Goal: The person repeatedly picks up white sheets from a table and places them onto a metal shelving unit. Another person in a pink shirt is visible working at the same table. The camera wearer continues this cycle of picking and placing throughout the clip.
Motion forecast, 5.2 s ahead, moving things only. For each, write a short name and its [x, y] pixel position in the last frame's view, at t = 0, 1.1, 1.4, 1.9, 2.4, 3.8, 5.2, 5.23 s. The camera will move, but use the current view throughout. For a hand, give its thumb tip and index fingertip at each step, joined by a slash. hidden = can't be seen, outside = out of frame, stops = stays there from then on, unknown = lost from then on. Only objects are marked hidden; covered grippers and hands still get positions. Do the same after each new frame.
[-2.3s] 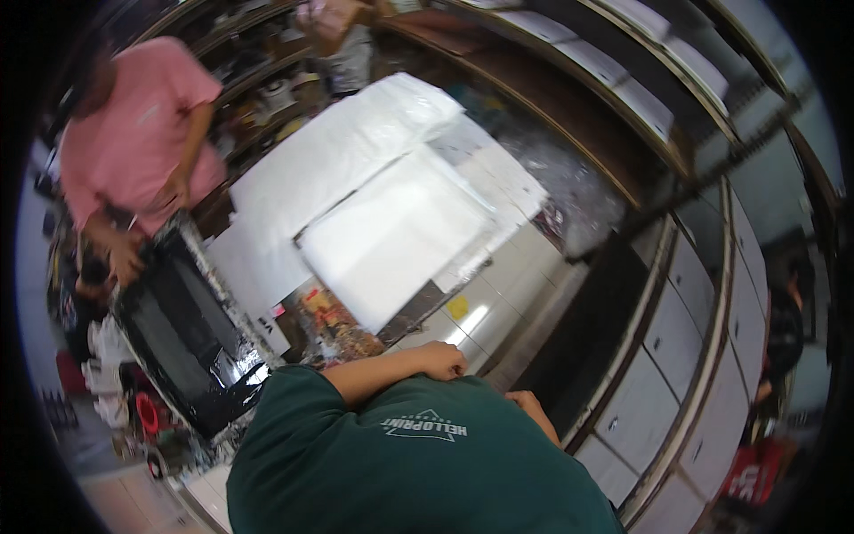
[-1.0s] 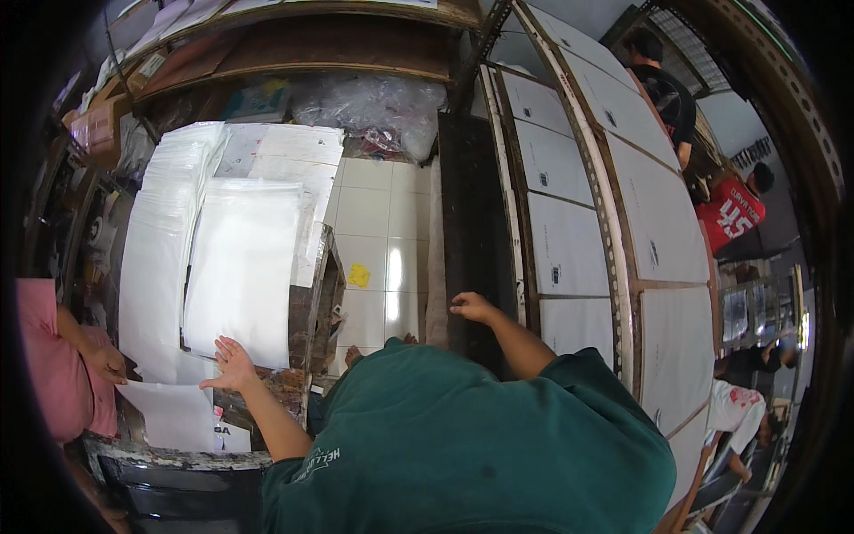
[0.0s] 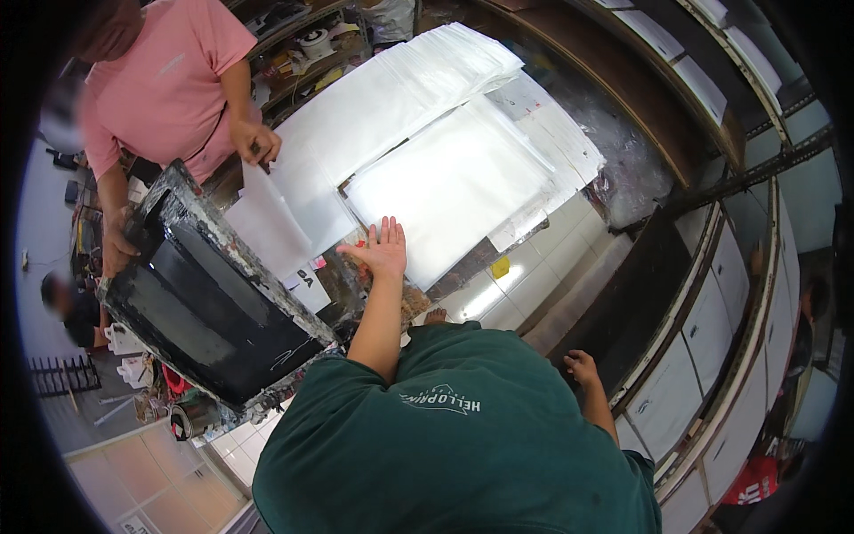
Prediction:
white printed sheet: [271, 227] [653, 191] [732, 216] [746, 210] [721, 223] [679, 241] [635, 207] [639, 208]
white printed sheet: hidden hidden hidden hidden hidden [337, 193] [325, 175] [340, 157]
left hand: [336, 249]/[374, 225] [623, 180]/[630, 175] [707, 195]/[710, 198] [732, 192]/[732, 201] [710, 208]/[709, 229] [544, 203]/[542, 210] [339, 199]/[341, 200] [341, 187]/[344, 187]
right hand: [565, 358]/[569, 353] [615, 337]/[621, 332] [680, 349]/[685, 350] [677, 339]/[684, 340] [716, 268]/[720, 261] [690, 235]/[700, 209] [656, 217]/[664, 183] [658, 220]/[667, 188]

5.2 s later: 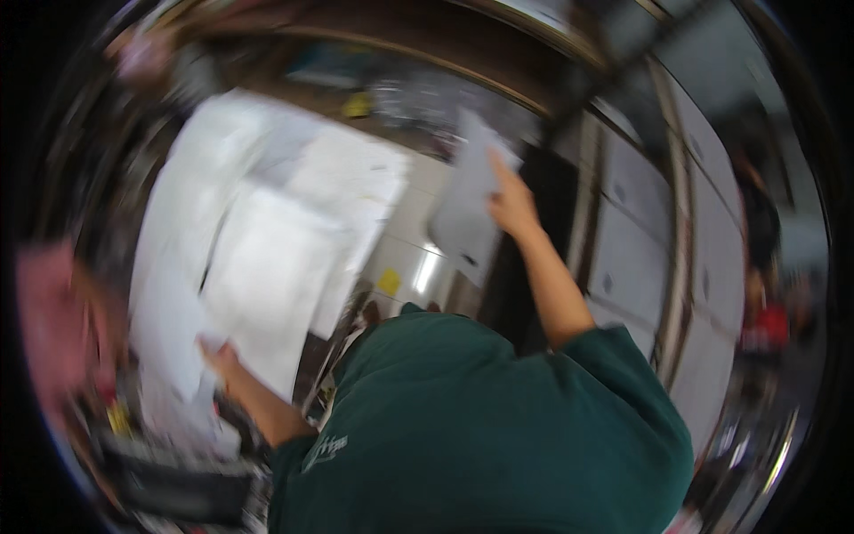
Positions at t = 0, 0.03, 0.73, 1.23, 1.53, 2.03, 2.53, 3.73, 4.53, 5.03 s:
white printed sheet: [467, 200] [472, 198] [625, 269] stops
white printed sheet: [171, 336] [170, 317] [374, 118] [416, 196] [437, 203] [484, 190] [479, 175] [506, 126] [636, 154] [634, 170]
white printed sheet: hidden hidden hidden hidden hidden hidden [171, 394] [178, 307] [264, 140] [281, 141]
left hand: [197, 339]/[203, 332] [191, 331]/[196, 322] [401, 155]/[417, 131] [441, 197]/[408, 180] [440, 183]/[432, 185] [462, 187]/[471, 193] [486, 183]/[503, 191] [184, 320]/[188, 314] [250, 81]/[239, 93] [272, 58]/[264, 61]
right hand: [500, 198]/[493, 153] [505, 199]/[502, 155] [663, 338]/[675, 332] [663, 338]/[674, 334] [659, 331]/[666, 338] [550, 254]/[559, 237] [503, 176]/[506, 155] [530, 139]/[529, 107] [677, 254]/[688, 251] [681, 260]/[689, 262]

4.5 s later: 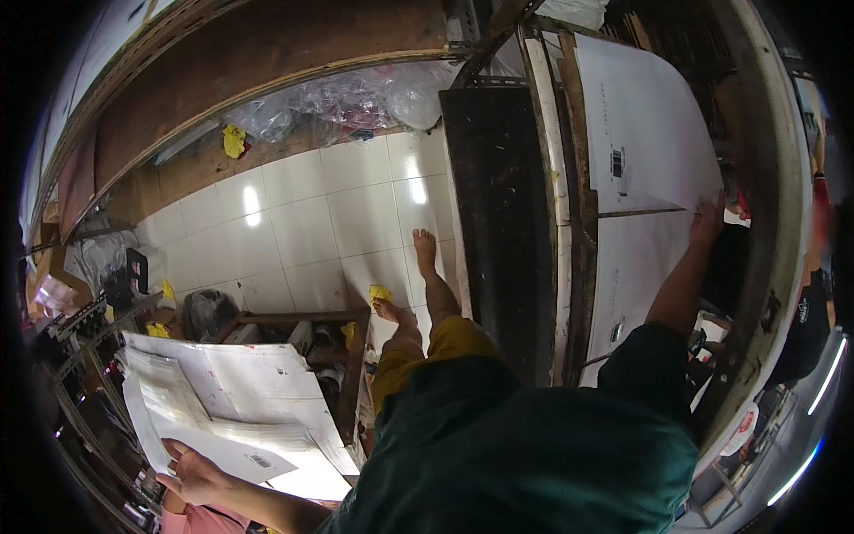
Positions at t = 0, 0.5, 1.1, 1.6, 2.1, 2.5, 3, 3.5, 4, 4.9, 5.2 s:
white printed sheet: [645, 129] [631, 125] [626, 413] stops
white printed sheet: [194, 434] [199, 417] [189, 441] [165, 445] hidden hidden [83, 273] [136, 245] [136, 233] [144, 262] [146, 266]
left hand: [156, 471]/[153, 452] [148, 474]/[136, 448] [165, 521]/[142, 497] [156, 506]/[135, 466] [122, 297]/[130, 244] [118, 251]/[131, 210] [224, 362]/[238, 354] [292, 366]/[308, 398] [281, 347]/[294, 391] stops
right hand: [707, 205]/[719, 191] [709, 194]/[719, 189] [672, 157]/[677, 158] [519, 57]/[524, 37] [140, 331]/[117, 288] [102, 263]/[89, 240] [111, 188]/[90, 195] [132, 178]/[108, 189] [135, 166]/[110, 172] [143, 192]/[116, 198] [142, 199]/[116, 206]

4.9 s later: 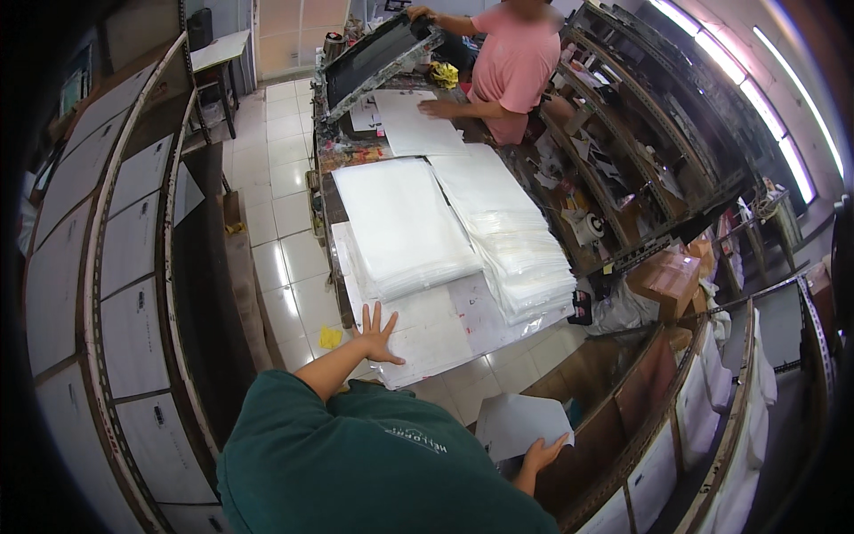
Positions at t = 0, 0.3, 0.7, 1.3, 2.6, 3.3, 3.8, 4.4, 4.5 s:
white printed sheet: [523, 425] [521, 423] [521, 425] [525, 419] [515, 450] [542, 407] [584, 413] outside hidden
white printed sheet: [416, 123] [416, 123] [416, 123] [416, 123] [416, 123] [416, 123] [375, 184] [469, 235] [484, 244]
right hand: [542, 442]/[570, 434] [542, 438]/[569, 429] [540, 441]/[568, 434] [533, 433]/[559, 423] [529, 459]/[556, 454] [555, 427]/[584, 414] [615, 445]/[651, 421] unknown

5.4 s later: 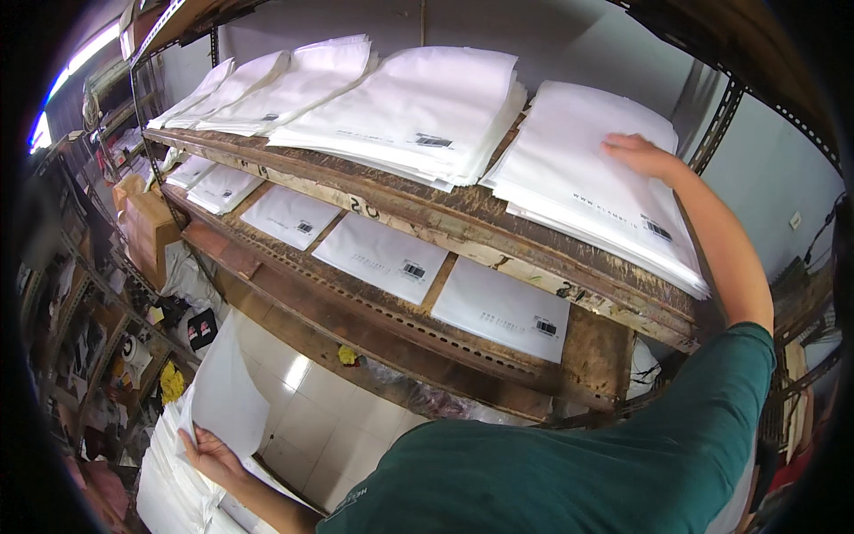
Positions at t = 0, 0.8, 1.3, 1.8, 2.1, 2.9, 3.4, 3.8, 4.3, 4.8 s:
white printed sheet: [598, 174] [604, 154] stops
white printed sheet: [224, 394] [284, 391] [298, 418] [243, 402] [179, 423] [342, 112] [382, 115] [376, 115] [278, 100] [278, 100]
white printed sheet: hidden hidden hidden hidden outside [162, 509] [157, 478] [152, 469] [143, 452] [118, 382]
left hand: [182, 430]/[190, 419] [287, 392]/[294, 379] [321, 376]/[337, 361] [215, 533]/[219, 512] outside [182, 523]/[181, 519] [168, 498]/[168, 490] [165, 492]/[166, 481] [164, 473]/[164, 456] [143, 386]/[141, 373]
right hand: [609, 149]/[615, 134] [371, 448]/[341, 410] [314, 379]/[310, 358] [276, 336]/[246, 318] [248, 332]/[207, 318] [478, 19]/outside [508, 71]/[501, 55] [499, 67]/[507, 49] [424, 103]/[437, 89] [155, 384]/[136, 344]

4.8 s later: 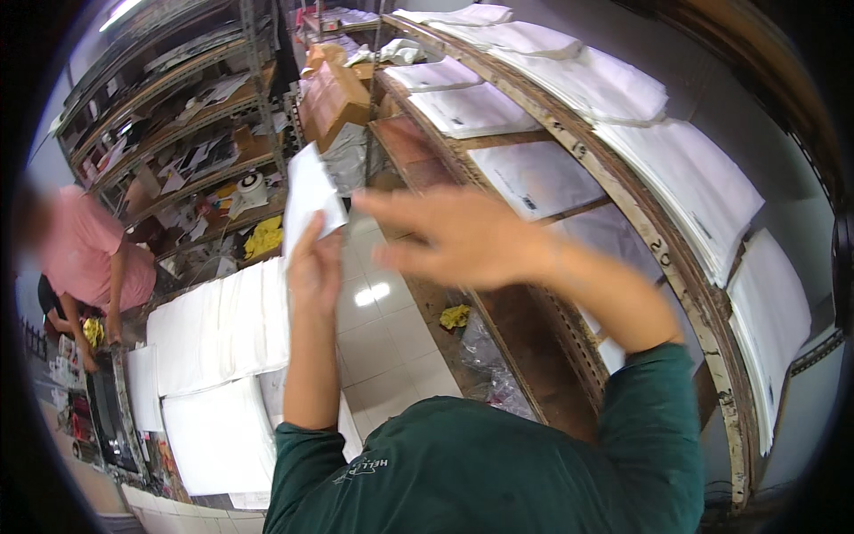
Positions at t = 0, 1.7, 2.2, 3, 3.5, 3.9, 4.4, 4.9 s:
white printed sheet: [310, 200] [376, 195] [368, 197] [391, 66] [589, 87] [595, 96] [596, 102] [589, 95]
white printed sheet: [144, 387] [144, 387] [144, 387] [174, 375] [189, 263] [216, 215] [251, 191] [280, 201]
left hand: [313, 221]/[316, 207] [236, 342]/[235, 332] [188, 393]/[199, 384] [158, 399]/[163, 398] [170, 301]/[173, 296] [188, 252]/[193, 245] [203, 233]/[209, 225] [228, 220]/[234, 216]
right hand: [393, 244]/[380, 185] [401, 176]/[386, 150] [385, 164]/[365, 138] outside [666, 88]/[667, 71] [662, 96]/[663, 77] [665, 94]/[676, 85] [640, 47]/[651, 37]

